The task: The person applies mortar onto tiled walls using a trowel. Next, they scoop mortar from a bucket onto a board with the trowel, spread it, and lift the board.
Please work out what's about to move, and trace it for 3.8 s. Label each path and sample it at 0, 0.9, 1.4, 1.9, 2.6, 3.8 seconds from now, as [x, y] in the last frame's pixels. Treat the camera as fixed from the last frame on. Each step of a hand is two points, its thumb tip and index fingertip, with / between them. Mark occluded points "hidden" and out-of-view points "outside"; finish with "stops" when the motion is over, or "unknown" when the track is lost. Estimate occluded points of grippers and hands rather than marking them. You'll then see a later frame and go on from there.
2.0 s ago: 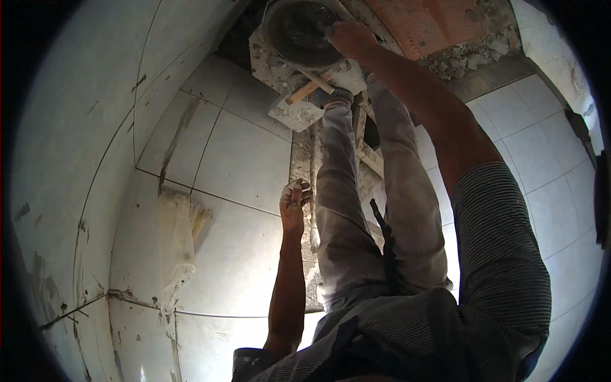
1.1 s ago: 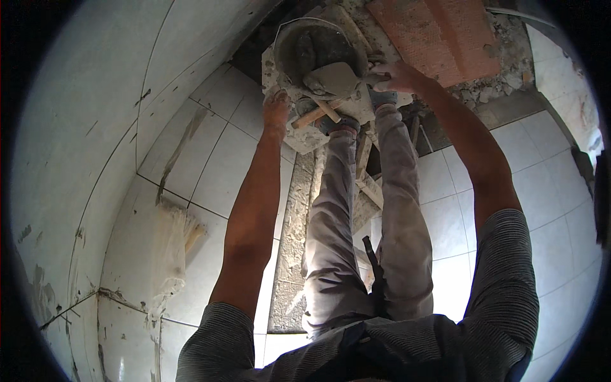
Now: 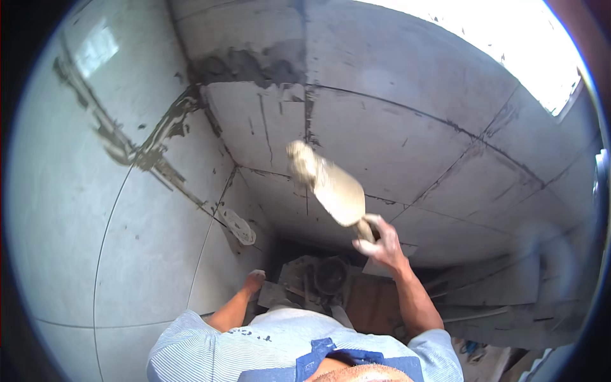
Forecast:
steel trowel with wooden handle: [342, 199] [352, 92] [349, 75] [330, 59] [322, 77] [390, 260]
left hand: [264, 278]/[264, 278] [249, 278]/[251, 276] [250, 278]/[253, 276] [245, 291]/[248, 290] [246, 280]/[248, 278] [255, 238]/[257, 247]
right hand: [358, 243]/[363, 218] [357, 152]/[352, 141] [339, 137]/[357, 119] [333, 112]/[350, 91] [347, 137]/[354, 115] [375, 287]/[382, 283]

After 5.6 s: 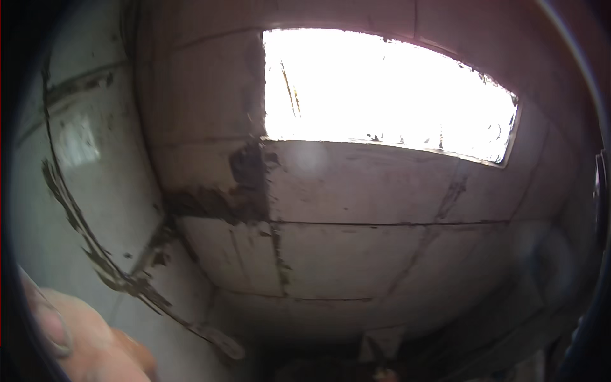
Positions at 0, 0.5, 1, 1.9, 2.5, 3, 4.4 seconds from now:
steel trowel with wooden handle: hidden hidden hidden outside outside [417, 371] outside
white ceramic tile with terracotta back: [382, 344] [382, 344] [382, 344] [382, 344] [378, 338] [384, 366] outside
right hand: [372, 379]/[378, 368] outside/[374, 380] outside outside outside [400, 369]/[401, 373] outside

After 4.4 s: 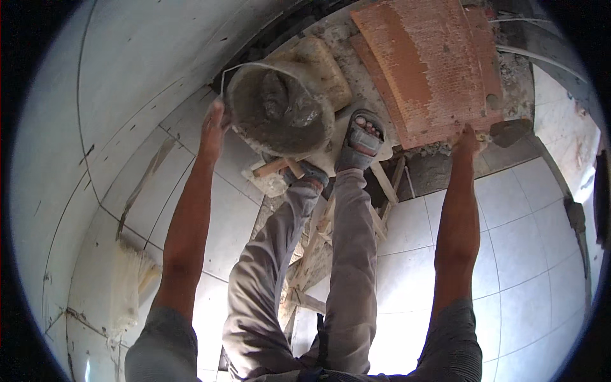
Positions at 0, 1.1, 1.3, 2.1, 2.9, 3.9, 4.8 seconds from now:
steel trowel with wooden handle: [506, 133] [326, 119] [304, 127] [350, 60] [391, 58] [398, 71] [444, 87]
mortar bucket with wire handle: [280, 109] [317, 120] [321, 116] [338, 85] [399, 75] [458, 90] [445, 29]
white ceramic tile with terracotta back: [428, 65] [448, 95] stops
left hand: [214, 107]/[216, 102] [275, 104]/[265, 83] [283, 104]/[273, 81] [308, 45]/[291, 36] [390, 38]/[350, 15] [479, 84]/[461, 38] outside
right hand: [461, 121]/[458, 123] [315, 142]/[320, 136] [298, 154]/[309, 128] [362, 108]/[363, 82] [390, 107]/[406, 81] [419, 99]/[418, 87] [435, 125]/[434, 114]

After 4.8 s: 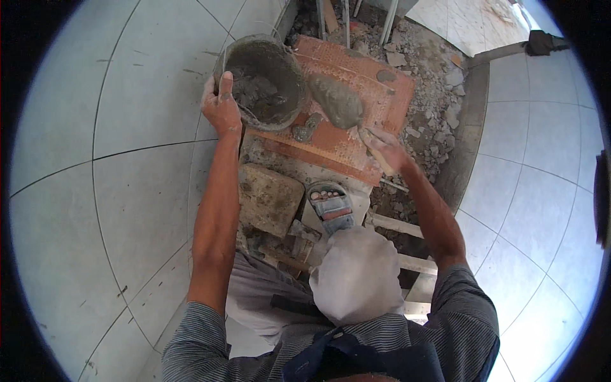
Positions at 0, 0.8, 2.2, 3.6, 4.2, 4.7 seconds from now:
steel trowel with wooden handle: [344, 109] [307, 76] [285, 118] [283, 100] [286, 93] [261, 103]
mortar bucket with wire handle: [261, 83] [291, 90] [282, 90] [278, 94] [273, 95] [268, 94]
left hand: [233, 71]/[215, 76] [270, 72]/[255, 69] [252, 75]/[244, 69] [236, 76]/[231, 72] [223, 82]/[222, 74] [221, 75]/[222, 68]
right hand: [368, 140]/[363, 133] [329, 118]/[329, 98] [322, 136]/[314, 138] [311, 137]/[311, 117] [306, 132]/[302, 110] [309, 151]/[296, 123]

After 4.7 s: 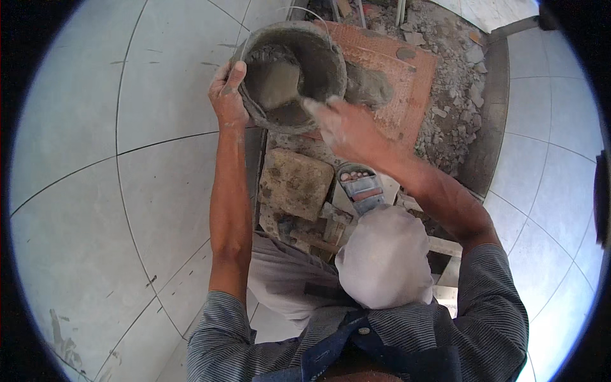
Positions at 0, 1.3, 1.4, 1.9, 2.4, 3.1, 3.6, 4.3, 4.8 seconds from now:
steel trowel with wooden handle: [284, 86] [311, 85] [304, 64] [314, 90] [300, 79] [312, 60] [312, 67] [315, 62] [327, 83]
mortar bucket with wire handle: [290, 77] [296, 79] [305, 77] [298, 75] [298, 71] [303, 76] [311, 71] [304, 72] [297, 70]
left hand: [241, 62]/[240, 56] [256, 55]/[253, 51] [255, 55]/[255, 51] [251, 53]/[249, 46] [249, 56]/[247, 51] [261, 50]/[257, 46] [271, 47]/[263, 49] [271, 54]/[263, 52] [260, 54]/[254, 52]
right hand: [337, 130]/[321, 103] [353, 113]/[336, 92] [348, 105]/[332, 83] [358, 114]/[343, 96] [339, 113]/[328, 93] [361, 97]/[338, 76] [347, 115]/[335, 88] [352, 121]/[345, 88] [358, 113]/[351, 92]

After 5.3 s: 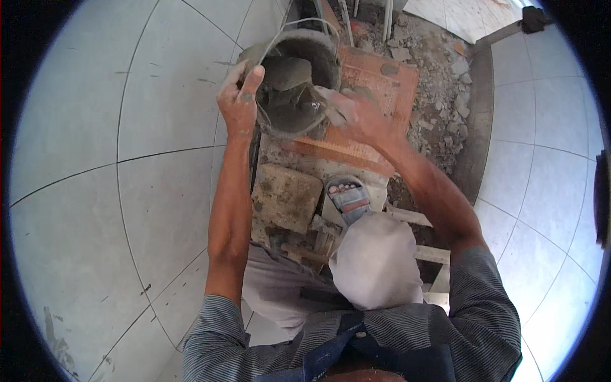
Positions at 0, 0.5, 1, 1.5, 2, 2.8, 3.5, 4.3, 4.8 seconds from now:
steel trowel with wooden handle: [294, 75] [316, 100] [316, 85] [322, 80] [312, 108] [335, 105] [283, 82] [289, 107] [283, 83]
mortar bucket with wire handle: [291, 84] [296, 85] [294, 81] [293, 73] [300, 82] [240, 103] [263, 96] [265, 94] [263, 90]
left hand: [257, 67]/[249, 64] [260, 69]/[254, 65] [274, 66]/[260, 63] [294, 53]/[276, 45] [296, 66]/[285, 57] [209, 89]/[208, 91] [232, 82]/[227, 81] [225, 81]/[223, 76] [229, 74]/[225, 70]
right hand: [338, 115]/[327, 95] [345, 122]/[332, 104] [346, 110]/[342, 87] [350, 110]/[347, 98] [345, 130]/[340, 124] [365, 141]/[360, 127] [314, 127]/[310, 105] [336, 130]/[315, 111] [337, 120]/[314, 99]

